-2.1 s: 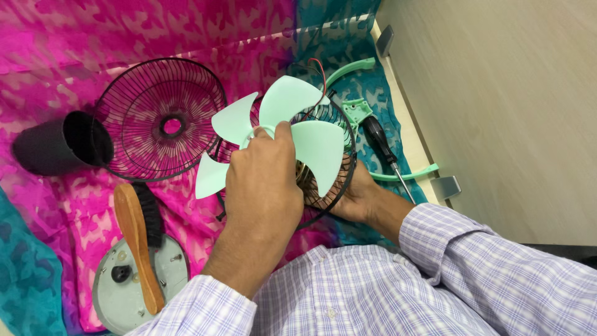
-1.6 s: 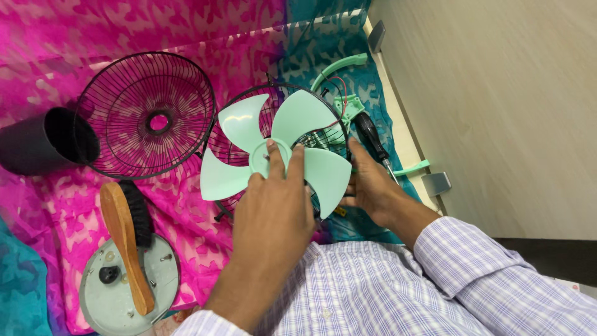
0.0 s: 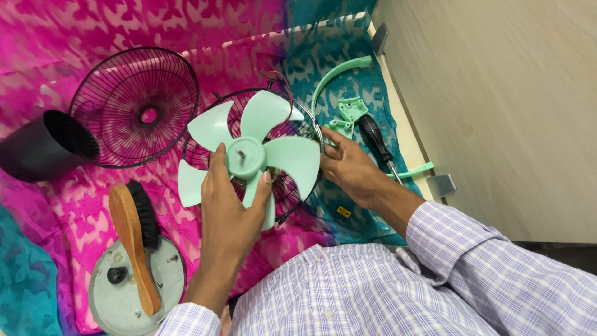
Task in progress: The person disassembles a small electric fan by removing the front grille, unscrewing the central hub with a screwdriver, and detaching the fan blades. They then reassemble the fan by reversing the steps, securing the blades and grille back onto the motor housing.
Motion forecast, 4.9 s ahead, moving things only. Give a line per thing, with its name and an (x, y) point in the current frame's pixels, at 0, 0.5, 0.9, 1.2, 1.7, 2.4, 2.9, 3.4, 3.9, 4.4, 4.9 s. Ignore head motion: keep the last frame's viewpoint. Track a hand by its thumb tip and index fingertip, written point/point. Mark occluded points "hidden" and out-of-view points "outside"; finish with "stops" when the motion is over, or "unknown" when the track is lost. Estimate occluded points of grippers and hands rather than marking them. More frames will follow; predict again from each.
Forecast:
mint green fan blade: (245, 157) (237, 148) stops
curved mint green plastic band: (313, 107) (313, 107) (316, 121) (337, 115) (333, 106) (133, 156) (158, 203) (180, 201) (177, 177) (240, 168) (220, 212)
mint green plastic bracket half: (340, 129) (340, 129) (340, 129) (340, 129) (340, 129) (340, 129) (332, 153) (349, 155) (324, 166) (318, 125) (338, 123)
left hand: (267, 178)/(223, 145) (221, 208)/(187, 191) (244, 221)/(250, 221) (241, 213)/(237, 210) (225, 209)/(225, 207) (123, 141)/(162, 139) (143, 180)/(170, 177) (164, 178)/(191, 171) (161, 162)/(174, 151) (304, 150)/(289, 149) (298, 115)/(288, 126)
right hand: (313, 154)/(315, 130) (327, 183)/(321, 132) (330, 147)/(335, 131) (339, 120)/(346, 115) (332, 114)/(341, 109) (313, 157)/(311, 116) (325, 163)/(325, 144) (341, 171)/(357, 133) (324, 180)/(314, 154) (330, 133)/(318, 102) (339, 112)/(321, 112)

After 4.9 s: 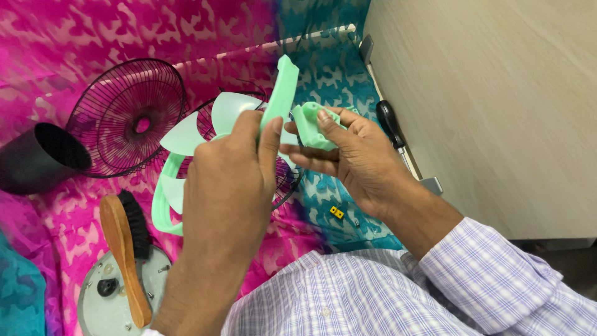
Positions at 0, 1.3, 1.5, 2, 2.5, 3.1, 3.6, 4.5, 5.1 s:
curved mint green plastic band: (191, 219) (156, 228) (195, 233) (243, 144) (202, 240) (173, 218) (178, 212) (155, 149) (114, 149)
mint green plastic bracket half: (315, 126) (307, 116) (300, 115) (294, 107) (308, 114) (321, 134) (320, 133) (283, 163) (260, 153)
mint green plastic bracket half: (350, 112) (350, 112) (350, 112) (350, 112) hidden hidden hidden hidden (336, 118)
left hand: (278, 119)/(269, 130) (285, 132)/(272, 138) (277, 115)/(270, 122) (254, 100)/(266, 102) (275, 114)/(287, 121) (304, 134)/(299, 119) (321, 141)/(295, 120) (251, 143)/(266, 133) (232, 137)/(243, 132)
right hand: (322, 115)/(305, 116) (302, 136)/(301, 96) (299, 136)/(297, 95) (307, 104)/(297, 89) (308, 114)/(303, 101) (325, 99)/(307, 123) (331, 99)/(308, 113) (332, 112)/(327, 126) (332, 129)/(345, 128)

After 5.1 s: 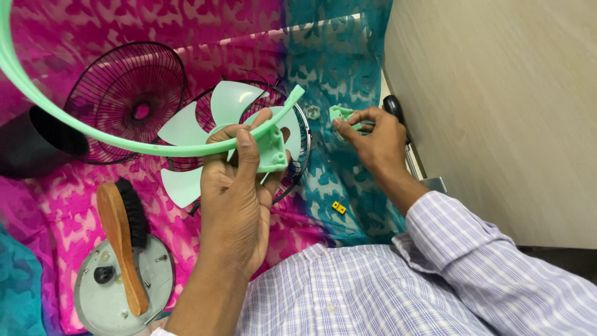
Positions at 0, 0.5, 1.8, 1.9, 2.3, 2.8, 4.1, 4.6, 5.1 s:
curved mint green plastic band: (121, 143) (129, 135) (138, 156) (140, 157) (142, 138) (138, 157) (161, 271) (157, 240) (145, 206)
mint green plastic bracket half: (269, 149) (278, 143) (278, 95) (279, 94) (280, 87) (270, 97) (275, 78) (269, 89) (283, 66)
mint green plastic bracket half: (342, 117) (353, 89) (309, 105) (310, 103) (309, 103) (301, 108) (281, 110) (305, 99) (297, 99)
left hand: (240, 132)/(251, 128) (252, 126)/(255, 122) (275, 120)/(277, 76) (259, 122)/(274, 73) (277, 109)/(281, 65) (276, 124)/(266, 74) (244, 102)/(260, 91) (311, 107)/(276, 61) (288, 100)/(305, 87)
right hand: (339, 127)/(352, 127) (374, 75)/(339, 89) (295, 129)/(286, 121) (287, 135)/(293, 96) (287, 136)/(305, 82) (300, 127)/(284, 111) (307, 108)/(305, 93) (324, 104)/(329, 98) (319, 118)/(300, 93)

